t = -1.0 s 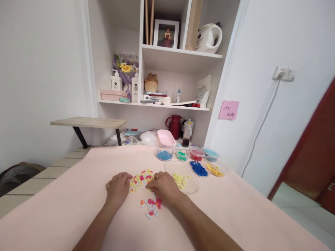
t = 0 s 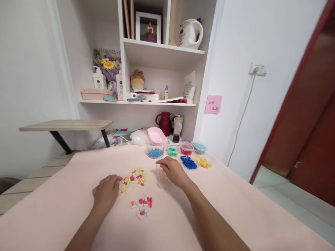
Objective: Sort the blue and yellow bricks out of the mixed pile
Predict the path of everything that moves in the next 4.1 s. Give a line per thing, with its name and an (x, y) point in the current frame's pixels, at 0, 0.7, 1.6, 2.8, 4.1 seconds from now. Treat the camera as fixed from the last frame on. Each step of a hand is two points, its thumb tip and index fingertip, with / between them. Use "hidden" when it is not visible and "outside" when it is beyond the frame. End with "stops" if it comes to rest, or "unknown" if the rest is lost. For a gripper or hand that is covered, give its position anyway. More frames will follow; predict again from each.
small pale yellow brick: hidden (147, 178) (151, 172) hidden hidden
right hand: (162, 165)/(155, 165) (154, 178)/(148, 178) (154, 175)/(150, 173) (151, 182)/(148, 184) (171, 168)/(169, 169)

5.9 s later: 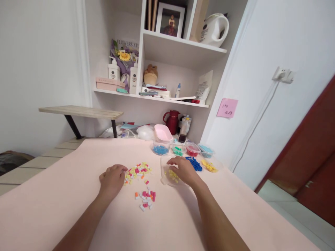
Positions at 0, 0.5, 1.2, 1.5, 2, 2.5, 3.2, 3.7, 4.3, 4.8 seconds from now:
small pale yellow brick: hidden hidden hidden hidden hidden hidden (133, 182) (168, 167) hidden hidden
left hand: (122, 172)/(128, 172) (122, 172)/(127, 173) (122, 173)/(128, 173) (120, 170)/(127, 171) (112, 165)/(118, 164) (117, 166)/(123, 168) (118, 169)/(124, 170) stops
right hand: (173, 167)/(168, 166) (146, 182)/(144, 182) (153, 174)/(150, 174) (178, 168)/(173, 167) (132, 195)/(124, 180) (127, 194)/(120, 190) (136, 185)/(133, 184) (170, 166)/(167, 165) (137, 182)/(128, 180) (134, 184)/(127, 186)

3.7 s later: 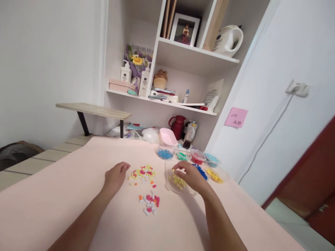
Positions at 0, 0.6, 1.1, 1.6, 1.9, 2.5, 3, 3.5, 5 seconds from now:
small pale yellow brick: hidden hidden (131, 188) (141, 181) hidden hidden hidden hidden hidden
right hand: (176, 171)/(173, 170) (142, 183)/(133, 181) (138, 185)/(132, 187) (145, 181)/(141, 181) (181, 175)/(176, 174) (158, 185)/(152, 187) (152, 185)/(145, 187) (153, 189)/(148, 189) (160, 180)/(155, 184)

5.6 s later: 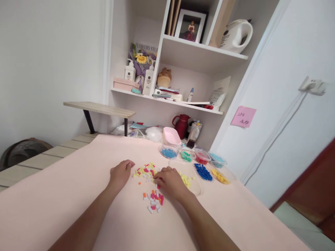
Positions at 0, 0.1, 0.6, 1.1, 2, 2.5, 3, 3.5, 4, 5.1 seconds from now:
right hand: (157, 179)/(154, 182) (155, 179)/(154, 183) (175, 165)/(174, 166) (186, 170)/(183, 172) (163, 174)/(157, 175) (163, 177)/(158, 178) (183, 174)/(180, 171) (158, 177)/(152, 172) (168, 177)/(160, 172) (179, 168)/(177, 173)

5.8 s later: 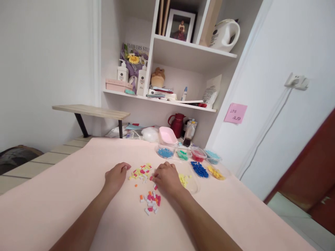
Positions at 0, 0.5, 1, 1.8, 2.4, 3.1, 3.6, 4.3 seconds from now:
small pale yellow brick: (151, 179) (175, 170) hidden hidden hidden hidden hidden hidden
small pale yellow brick: hidden hidden hidden hidden hidden hidden (159, 171) (173, 169)
right hand: (154, 179)/(154, 181) (178, 170)/(175, 170) (173, 168)/(166, 166) (161, 176)/(153, 176) (158, 180)/(153, 180) (169, 173)/(169, 172) (165, 172)/(161, 172) (176, 168)/(173, 169)

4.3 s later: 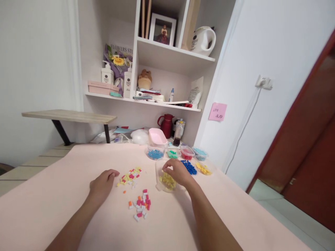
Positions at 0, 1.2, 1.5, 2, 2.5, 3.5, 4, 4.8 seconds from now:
left hand: (111, 175)/(118, 176) (111, 176)/(119, 178) (111, 176)/(119, 178) (112, 176)/(119, 178) (112, 176)/(119, 178) (120, 182)/(123, 180) (118, 180)/(122, 181) (117, 179)/(121, 180)
right hand: (165, 169)/(163, 171) (145, 184)/(136, 182) (147, 188)/(137, 189) (150, 175)/(146, 177) (160, 171)/(152, 169) (136, 189)/(128, 182) (139, 182)/(132, 179) (154, 170)/(152, 175)

